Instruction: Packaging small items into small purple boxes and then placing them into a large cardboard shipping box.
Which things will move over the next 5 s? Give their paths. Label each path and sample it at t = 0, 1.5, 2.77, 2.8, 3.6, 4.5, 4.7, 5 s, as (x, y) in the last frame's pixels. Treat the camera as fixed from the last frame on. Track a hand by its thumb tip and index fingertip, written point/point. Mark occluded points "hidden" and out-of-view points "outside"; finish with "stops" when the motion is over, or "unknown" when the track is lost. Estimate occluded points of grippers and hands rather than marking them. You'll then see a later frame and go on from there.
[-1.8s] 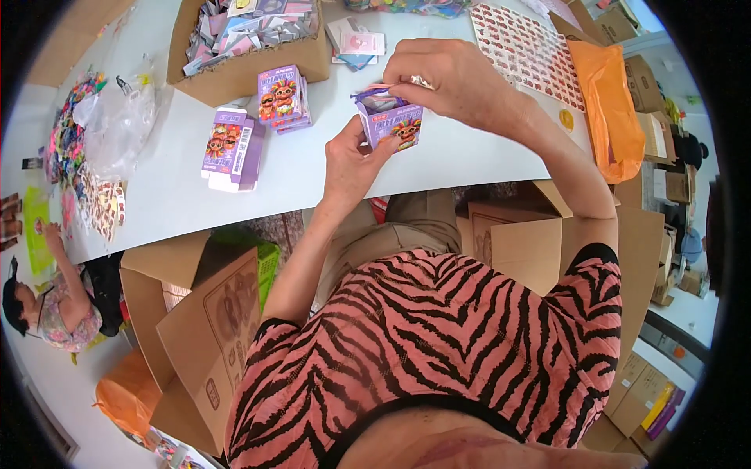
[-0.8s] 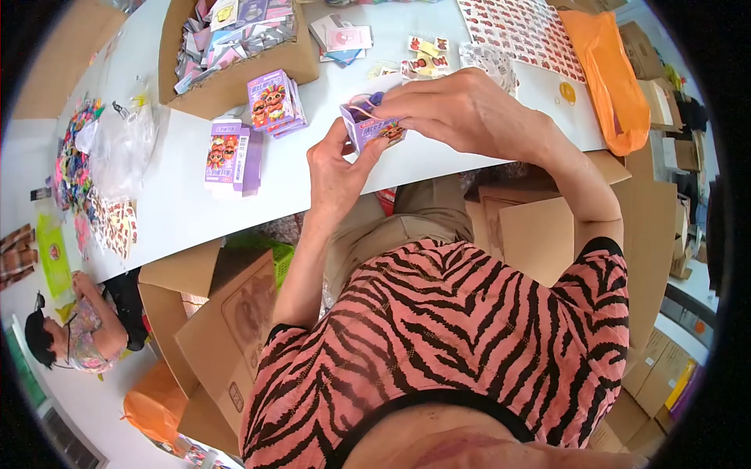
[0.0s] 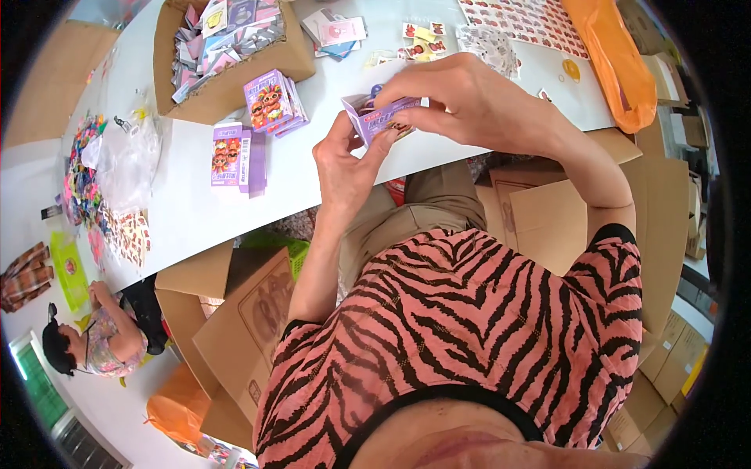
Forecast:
small purple printed box: (383, 120) (392, 153) (416, 223) stops
left hand: (391, 132)/(374, 111) (380, 151)/(361, 113) (402, 223)/(396, 200) (402, 223)/(398, 202) (406, 204)/(406, 198) (410, 205)/(405, 195) stops
right hand: (405, 120)/(389, 106) (413, 131)/(398, 110) (429, 219)/(412, 196) (429, 220)/(413, 199) (431, 198)/(423, 196) stops

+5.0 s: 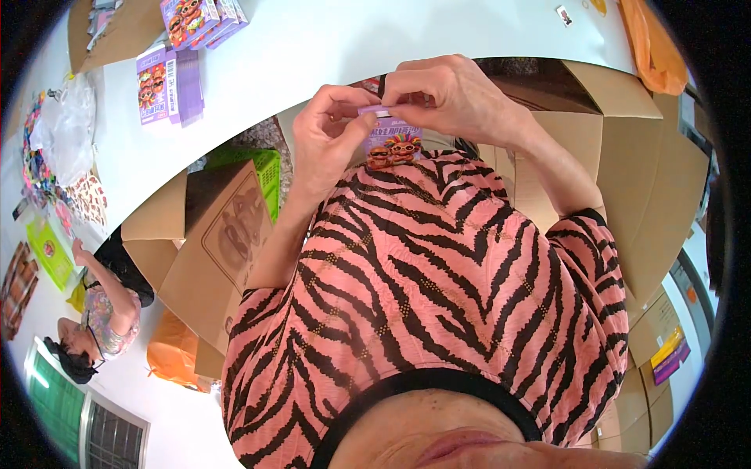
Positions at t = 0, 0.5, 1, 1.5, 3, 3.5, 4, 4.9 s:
small purple printed box: (393, 140) (395, 140) (397, 138) (400, 136) (389, 134) (307, 47) outside hidden
stack of small purple boxes: (199, 20) (199, 20) (199, 20) (199, 20) (199, 20) (199, 20) (199, 20) (214, 32)
left hand: (373, 117)/(367, 100) (376, 124)/(370, 104) (388, 130)/(357, 94) (385, 123)/(353, 90) (367, 129)/(365, 115) (336, 64)/(248, 26) (222, 0)/(160, 9) (198, 23)/(206, 13)
right hand: (400, 109)/(392, 100) (396, 109)/(391, 101) (389, 108)/(367, 100) (388, 106)/(370, 98) (411, 121)/(394, 107) (340, 49)/(324, 21) (308, 29)/(295, 20) (230, 21)/(237, 13)

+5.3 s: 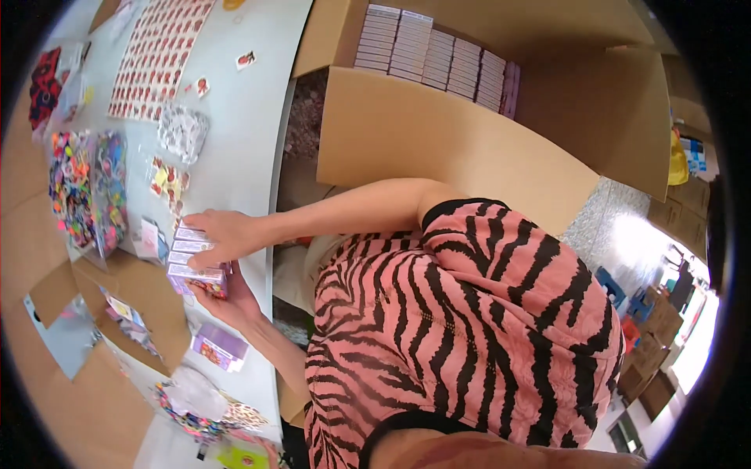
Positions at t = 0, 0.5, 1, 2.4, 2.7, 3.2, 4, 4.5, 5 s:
stack of small purple boxes: (197, 260) (156, 284) (184, 263) (196, 238) (198, 243) (145, 231) (451, 44) (439, 44) (437, 41)
left hand: (185, 286)/(182, 260) (171, 301)/(157, 280) (228, 261)/(196, 263) (213, 227)/(172, 231) (242, 247)/(175, 246) (179, 229)/(101, 239) (377, 128)/(344, 74) (367, 141)/(342, 82) (367, 145)/(342, 82)
right hand: (195, 271)/(186, 229) (184, 316)/(120, 246) (222, 270)/(145, 236) (243, 239)/(176, 209) (241, 239)/(175, 211) (184, 236)/(101, 197) (449, 63)/(441, 21) (439, 59)/(427, 26) (435, 49)/(430, 31)

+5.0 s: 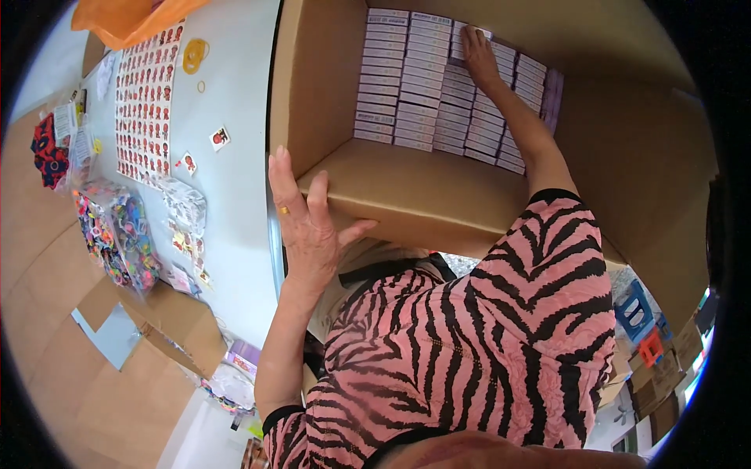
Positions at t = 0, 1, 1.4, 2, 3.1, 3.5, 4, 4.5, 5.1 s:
small purple printed box: (243, 356) (243, 356) (243, 356) (240, 348) (223, 365) (224, 364) (218, 363) stops
left hand: (365, 224)/(324, 172) (377, 214)/(320, 170) (249, 326)/(226, 345) (250, 338)/(233, 355) (219, 363)/(207, 332) (231, 344)/(217, 335) (231, 346)/(202, 354) (239, 335)/(205, 357) (233, 326)/(202, 362)
right hand: (469, 50)/(461, 28) outside (243, 227)/(236, 229) (255, 309)/(252, 314) (215, 350)/(201, 347) (217, 350)/(199, 348) (214, 344)/(200, 342) (221, 350)/(210, 350) (214, 358)/(184, 349)

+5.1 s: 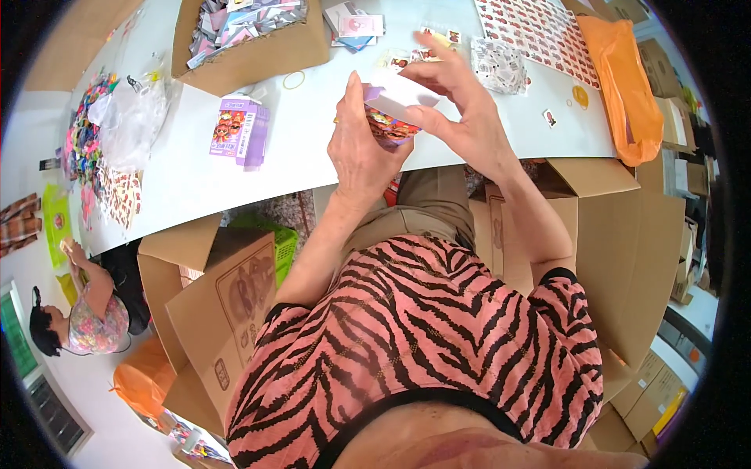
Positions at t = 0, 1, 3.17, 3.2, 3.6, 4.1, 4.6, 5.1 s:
small purple printed box: (392, 117) (392, 116) (428, 211) (429, 211) (431, 197) (431, 188) (429, 180) (434, 186)
left hand: (406, 127)/(351, 74) (402, 131)/(357, 75) (438, 223)/(443, 204) (439, 224)/(444, 204) (441, 211)/(440, 188) (439, 201)/(437, 180) (433, 194)/(426, 171) (442, 192)/(438, 170)
right hand: (410, 111)/(410, 55) (397, 100)/(388, 87) (445, 188)/(446, 186) (446, 188)/(447, 187) (451, 182)/(451, 177) (444, 177)/(440, 170) (442, 176)/(433, 168) (447, 179)/(429, 162)

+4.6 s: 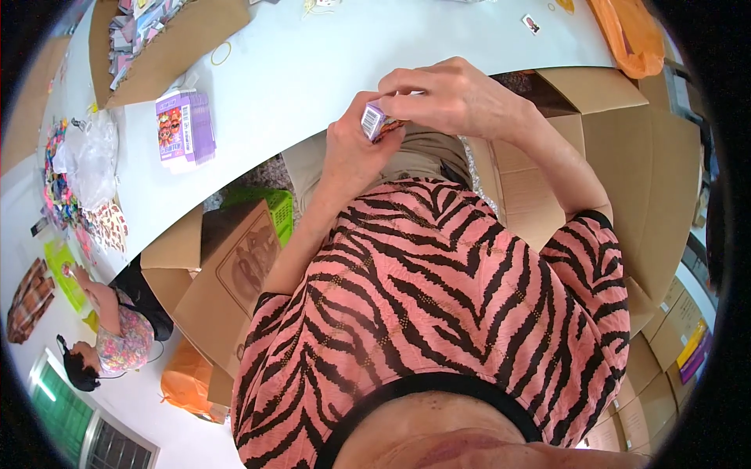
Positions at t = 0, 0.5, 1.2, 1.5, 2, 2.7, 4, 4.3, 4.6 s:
small purple printed box: (381, 122) (383, 131) (395, 153) (398, 152) (401, 148) (375, 123) (378, 83) (339, 78) (319, 49)
left hand: (401, 132)/(387, 107) (408, 130)/(399, 105) (389, 145)/(368, 109) (399, 150)/(372, 111) (416, 163)/(415, 136) (383, 113)/(386, 96) (333, 97)/(315, 58) (323, 97)/(319, 69) (312, 69)/(299, 56)
right hand: (401, 111)/(386, 105) (406, 116)/(375, 102) (401, 129)/(386, 113) (401, 116)/(391, 114) (406, 118)/(386, 113) (393, 99)/(355, 75) (382, 45)/(372, 50) (348, 61)/(338, 58) (332, 60)/(324, 39)

